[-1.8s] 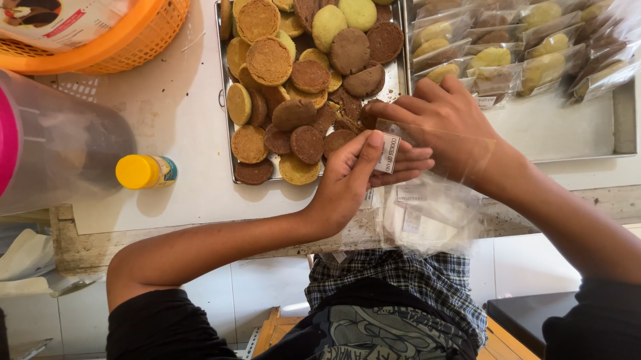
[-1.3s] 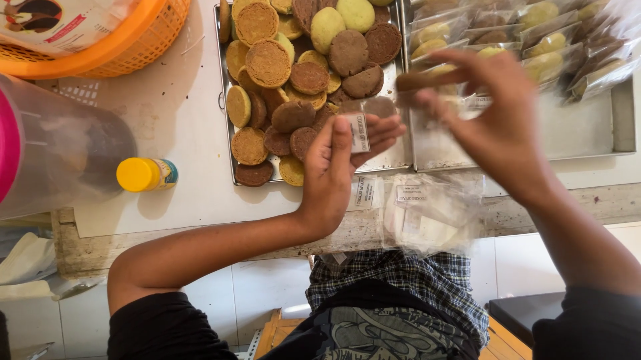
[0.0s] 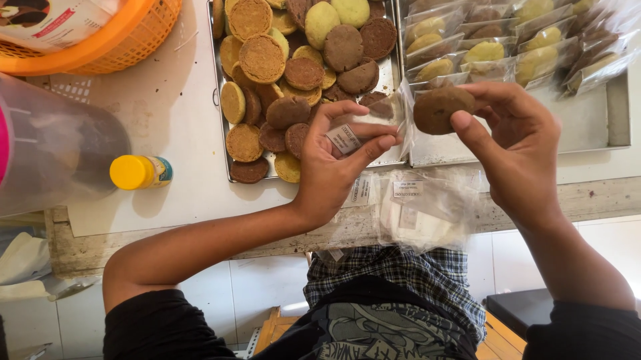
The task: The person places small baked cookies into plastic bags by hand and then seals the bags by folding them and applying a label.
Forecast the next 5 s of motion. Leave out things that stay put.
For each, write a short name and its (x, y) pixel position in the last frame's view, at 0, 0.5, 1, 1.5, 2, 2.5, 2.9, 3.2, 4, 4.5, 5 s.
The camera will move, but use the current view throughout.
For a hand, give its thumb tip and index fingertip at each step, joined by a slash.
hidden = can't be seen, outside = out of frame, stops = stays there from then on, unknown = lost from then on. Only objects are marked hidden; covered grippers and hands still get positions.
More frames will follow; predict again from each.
brown cookie: (443, 110) (425, 124) (424, 128) (430, 120) (419, 128) (435, 114) (434, 118) (421, 122) (415, 130) (406, 135) (396, 130)
clear plastic bag with label: (373, 130) (366, 129) (368, 130) (373, 130) (377, 130) (390, 124) (402, 124) (412, 119) (415, 128) (411, 134) (415, 115)
left hand: (390, 144)/(365, 114) (392, 143)/(365, 113) (393, 145)/(370, 119) (397, 146)/(369, 120) (394, 149)/(375, 120) (371, 128)/(377, 123) (378, 135)/(391, 124) (377, 135)/(390, 115) (384, 139)/(401, 116) (386, 140)/(396, 119) (376, 137)/(380, 119)
right hand: (456, 115)/(462, 93) (435, 131)/(438, 105) (437, 136)/(438, 108) (444, 126)/(448, 100) (431, 134)/(432, 108) (446, 124)/(453, 97) (446, 127)/(463, 99) (438, 129)/(449, 106) (436, 137)/(443, 115) (434, 130)/(430, 126) (413, 151)/(478, 87)

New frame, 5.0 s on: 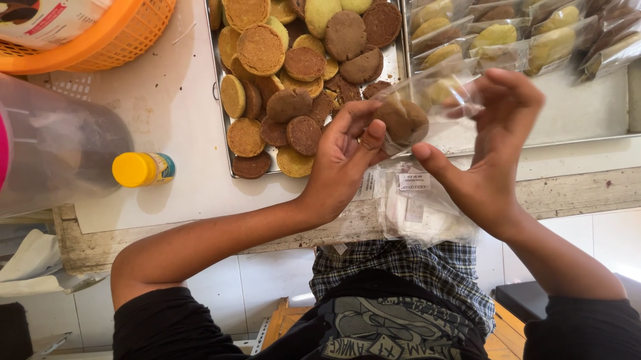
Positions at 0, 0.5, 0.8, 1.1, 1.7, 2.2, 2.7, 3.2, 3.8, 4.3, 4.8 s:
brown cookie: (402, 122) (416, 128) (410, 135) (399, 130) (377, 117) (372, 110) (380, 112) (407, 91) (412, 104) (395, 101) (394, 100)
clear plastic bag with label: (421, 105) (422, 116) (415, 122) (404, 118) (377, 102) (372, 95) (381, 100) (409, 72) (415, 87) (394, 86) (394, 85)
left hand: (380, 129)/(385, 110) (391, 129)/(405, 107) (387, 127)/(403, 102) (382, 120)/(398, 95) (348, 98)/(373, 79) (334, 96)/(364, 84) (357, 108)/(377, 75) (387, 123)/(368, 95) (389, 128)/(388, 91) (385, 121)/(380, 95) (389, 111)/(384, 82)
right hand: (419, 144)/(490, 74) (441, 123)/(456, 113) (440, 109)/(444, 111) (436, 103)/(444, 102) (406, 140)/(417, 117) (411, 131)/(406, 104) (403, 107)/(406, 96) (444, 69)/(446, 67) (446, 75)/(447, 70) (422, 91)/(431, 76) (412, 98)/(416, 78)

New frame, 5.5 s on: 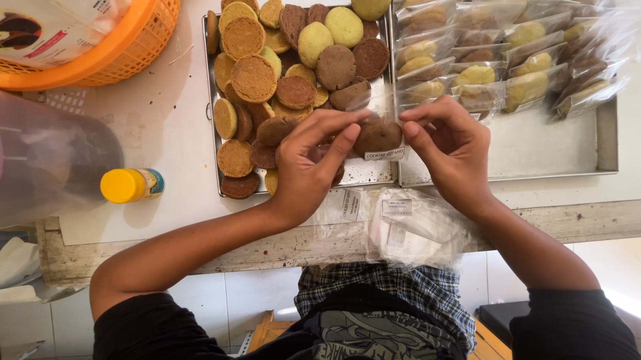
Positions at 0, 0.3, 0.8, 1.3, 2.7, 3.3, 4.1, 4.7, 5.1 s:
brown cookie: (378, 137) (376, 141) (380, 143) (376, 144) (380, 144) (382, 140) (386, 142) (381, 143) (380, 152)
clear plastic bag with label: (381, 128) (381, 139) (383, 142) (378, 140) (382, 144) (382, 146) (387, 143) (388, 144) (387, 155)
left hand: (353, 127)/(364, 111) (347, 127)/(349, 131) (366, 136)/(369, 125) (367, 135)/(367, 112) (358, 130)/(357, 129) (350, 131)/(365, 131) (369, 144)/(357, 131) (365, 142)/(358, 128) (383, 162)/(370, 114)
right hand: (407, 123)/(406, 113) (407, 125)/(403, 120) (408, 126)/(406, 132) (398, 134)/(399, 124) (406, 131)/(413, 118) (417, 126)/(405, 142) (414, 130)/(410, 150) (392, 162)/(412, 104) (381, 160)/(389, 139)

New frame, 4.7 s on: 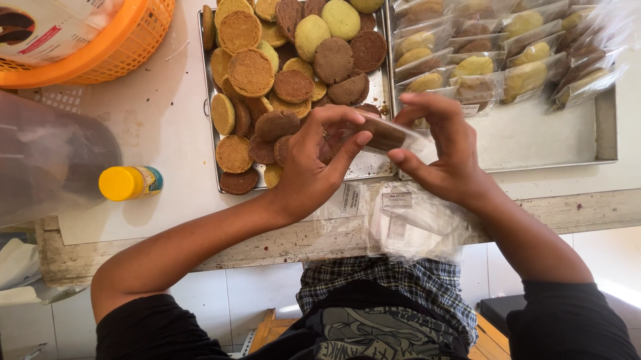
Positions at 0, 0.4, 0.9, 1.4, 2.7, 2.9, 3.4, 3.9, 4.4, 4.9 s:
brown cookie: (382, 134) (380, 143) (383, 142) (378, 141) (379, 147) (380, 145) (383, 146) (385, 148) (453, 160) (496, 114)
clear plastic bag with label: (389, 135) (387, 146) (386, 141) (379, 139) (383, 146) (384, 144) (388, 146) (397, 150) (451, 160) (496, 114)
left hand: (365, 134)/(358, 120) (384, 153)/(369, 105) (373, 141)/(369, 122) (356, 134)/(358, 130) (368, 133)/(370, 128) (362, 133)/(366, 126) (360, 133)/(368, 123) (373, 148)/(376, 136) (392, 208)/(397, 179) (375, 198)/(393, 172)
right hand: (392, 154)/(412, 94) (382, 152)/(389, 130) (396, 137)/(399, 124) (404, 126)/(406, 120) (395, 135)/(383, 128) (400, 129)/(389, 119) (425, 116)/(390, 118) (388, 157)/(395, 135) (457, 174)/(462, 163) (501, 133)/(504, 114)

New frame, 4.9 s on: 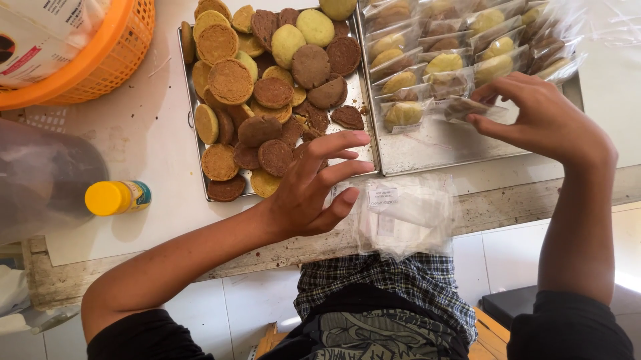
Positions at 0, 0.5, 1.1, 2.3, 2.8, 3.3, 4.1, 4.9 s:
brown cookie: (467, 108) (447, 100) (445, 101) (447, 100) (446, 106) (444, 107) (446, 100) (444, 97)
clear plastic bag with label: (467, 108) (448, 101) (446, 101) (448, 102) (447, 107) (444, 108) (446, 101) (446, 97)
left hand: (352, 192)/(367, 166) (356, 191)/(368, 163) (358, 195)/(369, 169) (362, 197)/(373, 171) (361, 198)/(374, 173) (362, 199)/(373, 174) (365, 200)/(375, 177) (371, 205)/(378, 180)
right hand: (473, 125)/(474, 107) (458, 116)/(456, 89) (454, 114)/(450, 85) (451, 106)/(445, 99) (456, 119)/(448, 90) (453, 122)/(450, 92) (448, 120)/(452, 90) (448, 120)/(451, 97)

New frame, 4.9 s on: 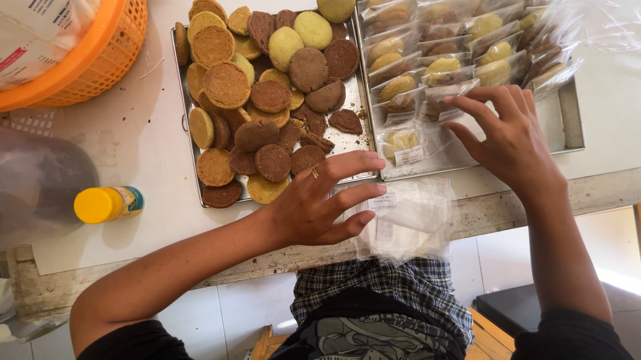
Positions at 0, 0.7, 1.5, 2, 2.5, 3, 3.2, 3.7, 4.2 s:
bagged pale yellow cookie: (402, 144) (402, 144) (406, 146) (408, 144) (400, 118) stops
left hand: (371, 213)/(380, 188) (373, 215)/(381, 192) (376, 218)/(384, 195) (377, 218)/(386, 197) (377, 218)/(388, 202) (382, 225)/(391, 213) (383, 228)/(393, 217) (380, 262)/(377, 256) (372, 292)/(352, 262)
right hand: (447, 125)/(450, 101) (414, 168)/(426, 129) (410, 169)/(424, 141) (410, 171)/(411, 134) (408, 131)/(409, 102) (399, 133)/(402, 100) (402, 142)/(402, 98) (387, 126)/(391, 85) (374, 119)/(373, 90)

